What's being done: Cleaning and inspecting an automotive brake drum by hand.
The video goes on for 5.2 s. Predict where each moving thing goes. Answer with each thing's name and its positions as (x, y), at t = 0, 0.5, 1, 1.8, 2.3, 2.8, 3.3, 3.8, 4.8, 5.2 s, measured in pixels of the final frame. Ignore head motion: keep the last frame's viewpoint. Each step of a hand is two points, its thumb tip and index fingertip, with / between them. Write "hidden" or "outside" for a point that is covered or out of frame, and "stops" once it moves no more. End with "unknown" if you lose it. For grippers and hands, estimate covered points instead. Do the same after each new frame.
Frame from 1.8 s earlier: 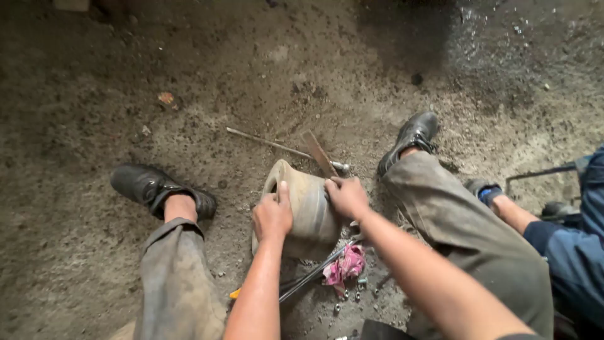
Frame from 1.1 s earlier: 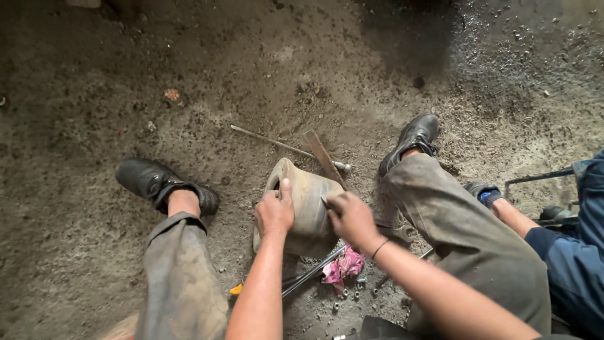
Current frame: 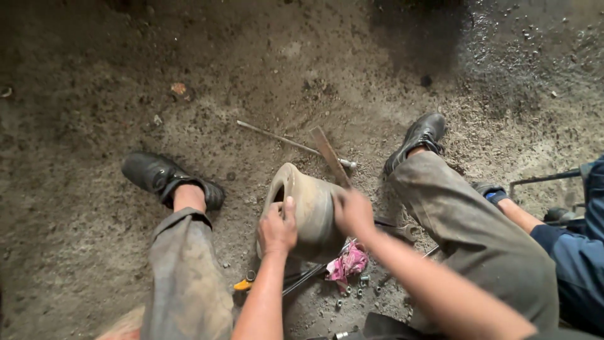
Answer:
flanged metal brake drum: (302, 214) (303, 213) (301, 214) (301, 217) (300, 219) (299, 220) (299, 222) (297, 220) (296, 231) (298, 230)
small piece of sandpaper: hidden (332, 222) hidden hidden (303, 176) (297, 171) (297, 180) (300, 175) hidden hidden
left hand: (290, 198)/(283, 205) (291, 200)/(281, 204) (289, 196)/(283, 204) (284, 201)/(285, 206) (283, 212)/(284, 215) (282, 215)/(283, 217) (282, 212)/(283, 215) (280, 216)/(280, 217) (286, 218)/(278, 228) (285, 222)/(281, 230)
right hand: (335, 198)/(338, 198) (331, 227)/(331, 221) (322, 199)/(326, 203) (301, 184)/(304, 190) (302, 172)/(303, 174) (297, 174)/(298, 173) (295, 180)/(294, 178) (300, 172)/(300, 169) (303, 205)/(301, 200) (300, 206)/(298, 200)

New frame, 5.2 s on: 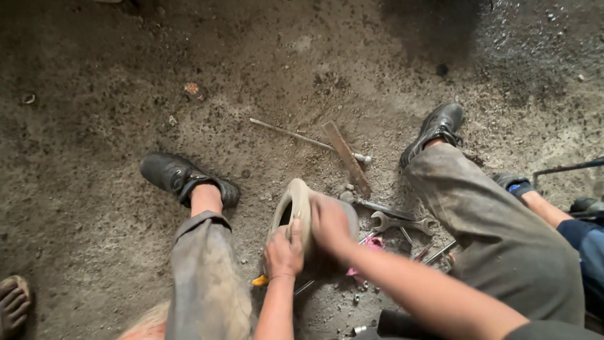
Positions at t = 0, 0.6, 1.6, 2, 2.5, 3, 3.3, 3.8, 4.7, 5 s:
small piece of sandpaper: hidden hidden hidden hidden hidden (322, 189) (324, 193) (329, 199) (319, 197) (316, 196)
left hand: (297, 220)/(294, 228) (301, 223)/(296, 228) (304, 210)/(299, 220) (304, 196)/(296, 209) (304, 200)/(296, 210) (302, 204)/(294, 210) (300, 208)/(294, 217) (319, 222)/(300, 218) (304, 218)/(289, 226) (305, 219)/(293, 228)
right hand: (312, 204)/(310, 197) (311, 188)/(309, 189) (326, 243)/(315, 223) (334, 224)/(323, 212) (334, 230)/(320, 218) (327, 202)/(321, 193) (324, 221)/(313, 204) (334, 203)/(327, 196) (320, 223)/(318, 204) (318, 202)/(313, 194)

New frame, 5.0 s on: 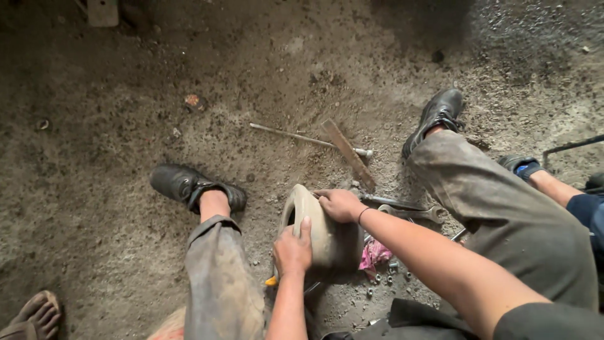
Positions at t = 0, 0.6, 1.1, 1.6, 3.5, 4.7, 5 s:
flanged metal brake drum: (319, 234) (319, 231) (323, 231) (322, 230) (285, 192) (315, 218) (316, 218)
small piece of sandpaper: (318, 195) (326, 230) (338, 217) (348, 206) hidden (344, 204) (333, 192)
left hand: (307, 219)/(297, 227) (309, 214)/(297, 224) (308, 213)/(299, 223) (305, 209)/(296, 222) (270, 205)/(272, 198) (300, 204)/(288, 218) (299, 202)/(288, 216)
right hand: (321, 201)/(316, 192) (334, 230)/(326, 219) (346, 215)/(339, 211) (352, 213)/(350, 213) (351, 214)/(347, 201) (352, 216)/(342, 201) (341, 204)/(338, 201)

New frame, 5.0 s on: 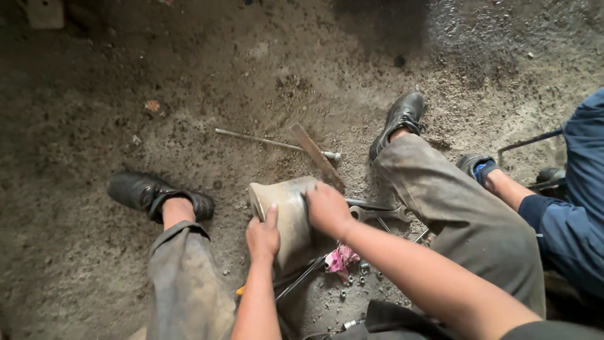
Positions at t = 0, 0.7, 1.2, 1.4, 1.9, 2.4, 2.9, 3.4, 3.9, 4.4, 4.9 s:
flanged metal brake drum: (291, 222) (291, 222) (291, 222) (291, 220) (290, 220) (296, 228) (297, 199) (290, 215) (288, 217) (285, 217) (287, 212)
small piece of sandpaper: (307, 195) (305, 186) (304, 180) (312, 217) (309, 216) (337, 197) (344, 203) (324, 194) (313, 191) (313, 202) (319, 214)
left hand: (274, 207)/(263, 221) (276, 208)/(265, 220) (275, 209)/(265, 222) (275, 209)/(265, 222) (274, 209)/(265, 223) (274, 210)/(275, 226) (293, 239)/(282, 228) (291, 233)/(279, 240) (280, 216)/(266, 228) stops
right hand: (315, 206)/(312, 203) (308, 195)/(310, 197) (302, 187)/(306, 189) (309, 214)/(311, 214) (308, 213)/(308, 211) (335, 201)/(333, 204) (346, 203)/(341, 204) (328, 199)/(327, 194) (312, 195)/(313, 193) (314, 204)/(314, 199) (318, 209)/(315, 204)

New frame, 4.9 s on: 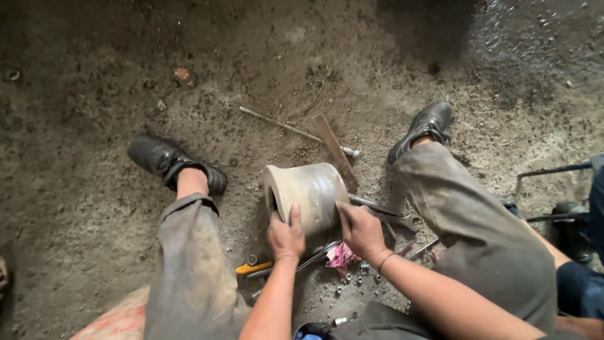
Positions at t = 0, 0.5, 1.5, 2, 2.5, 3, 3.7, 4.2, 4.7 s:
small piece of sandpaper: (339, 208) (338, 195) hidden hidden hidden hidden hidden hidden hidden
left hand: (297, 205)/(284, 214) (296, 207)/(287, 213) (285, 209)/(291, 211) stops
right hand: (339, 202)/(336, 197) (337, 193)/(339, 192) (293, 184)/(295, 182) (293, 188)/(293, 183) (298, 197)/(298, 190) (301, 203)/(299, 196) (299, 186)/(289, 174) (290, 186)/(284, 174) (286, 187)/(281, 171)

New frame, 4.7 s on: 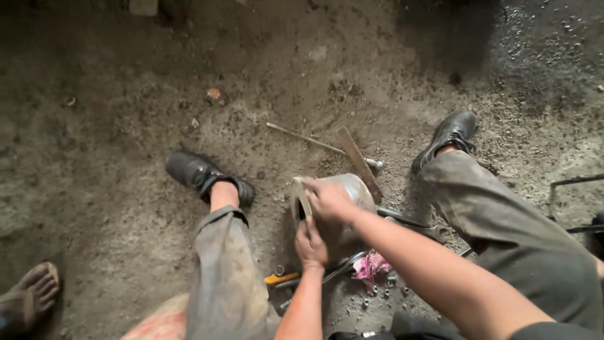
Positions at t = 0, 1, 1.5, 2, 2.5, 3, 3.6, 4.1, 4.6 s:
left hand: (310, 219)/(316, 223) (306, 207)/(312, 208) (302, 190)/(317, 192) (302, 191)/(319, 195) (309, 191)/(311, 199) stops
right hand: (309, 198)/(303, 183) (321, 219)/(318, 200) (329, 237)/(324, 213) (325, 225)/(324, 204) (336, 219)/(330, 197) (329, 202)/(328, 184) (332, 208)/(331, 191) (340, 214)/(337, 195) (340, 220)/(336, 201)

